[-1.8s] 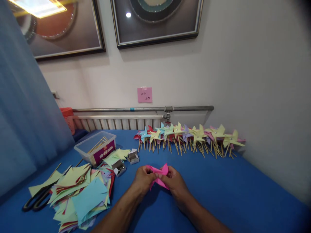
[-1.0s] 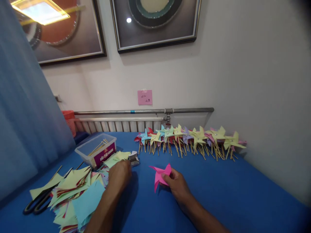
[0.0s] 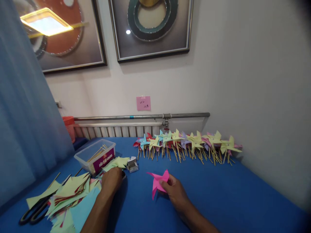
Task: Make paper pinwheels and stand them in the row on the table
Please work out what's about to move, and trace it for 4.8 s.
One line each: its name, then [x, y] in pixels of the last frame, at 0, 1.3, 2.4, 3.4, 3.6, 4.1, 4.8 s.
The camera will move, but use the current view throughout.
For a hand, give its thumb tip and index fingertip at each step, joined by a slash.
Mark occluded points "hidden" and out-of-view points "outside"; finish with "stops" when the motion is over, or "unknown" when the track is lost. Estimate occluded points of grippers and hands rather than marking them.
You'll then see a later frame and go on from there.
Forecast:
left hand: [120, 174]/[121, 178] [119, 173]/[121, 176] [142, 183]/[142, 186] [141, 186]/[144, 189] [141, 186]/[144, 188] [144, 182]/[147, 185] [158, 179]/[157, 182]

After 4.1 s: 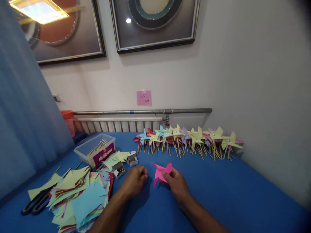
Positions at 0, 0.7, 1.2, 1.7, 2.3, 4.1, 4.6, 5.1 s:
pink paper pinwheel head: [161, 173] [160, 173] [160, 173] [160, 173] [160, 175] [158, 177] [161, 173] [168, 169]
thin wooden stick: hidden hidden hidden hidden hidden hidden [117, 140] [152, 165]
left hand: [145, 176]/[147, 178] [158, 173]/[157, 176] stops
right hand: [160, 169]/[162, 172] [158, 171]/[157, 170] [157, 171]/[158, 174] [158, 172]/[158, 174] [156, 172]/[160, 177] [159, 175]/[161, 178] [160, 171]/[162, 172] [165, 167]/[166, 167]

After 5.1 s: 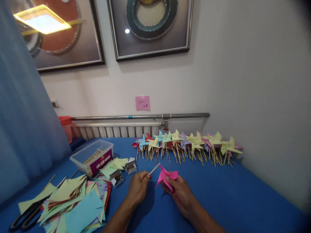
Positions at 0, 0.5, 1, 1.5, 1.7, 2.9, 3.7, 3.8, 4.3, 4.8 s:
thin wooden stick: [151, 172] [156, 180] [157, 180] stops
left hand: [150, 173]/[152, 180] [156, 181]/[158, 185] [155, 181]/[158, 185] [156, 181]/[158, 185] stops

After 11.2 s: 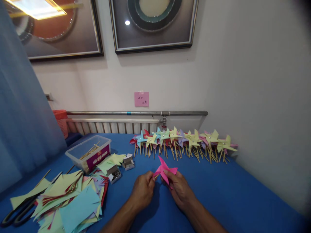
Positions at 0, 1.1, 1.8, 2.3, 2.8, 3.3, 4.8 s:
pink paper pinwheel head: [165, 170] [165, 169] [166, 169] [170, 167] [170, 166] [163, 156] [187, 137]
thin wooden stick: [155, 177] [156, 178] [157, 177] [158, 176] [158, 177] [157, 171] [189, 149]
left hand: [154, 177]/[154, 184] [155, 177]/[155, 184] [156, 177]/[159, 183] [152, 178]/[154, 182] [152, 182]/[153, 185] [160, 176]/[155, 182] [160, 189]/[161, 193]
right hand: [163, 168]/[165, 172] [163, 169]/[165, 168] [163, 169]/[166, 168] [168, 166]/[170, 168] [167, 165]/[169, 166] [157, 175]/[158, 180] [189, 149]/[188, 152]

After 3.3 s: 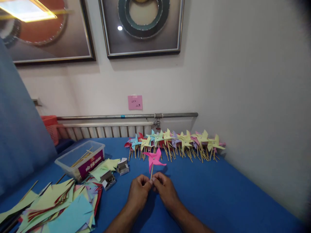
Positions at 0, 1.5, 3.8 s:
pink paper pinwheel head: [155, 159] [180, 139] [181, 139]
thin wooden stick: [152, 173] [182, 150] hidden
light blue paper square: [70, 217] [70, 217] [149, 174]
left hand: [154, 179]/[149, 185] [155, 192]/[156, 196] [151, 183]/[153, 183]
right hand: [151, 177]/[152, 182] [181, 150]/[181, 153] [152, 171]/[150, 174]

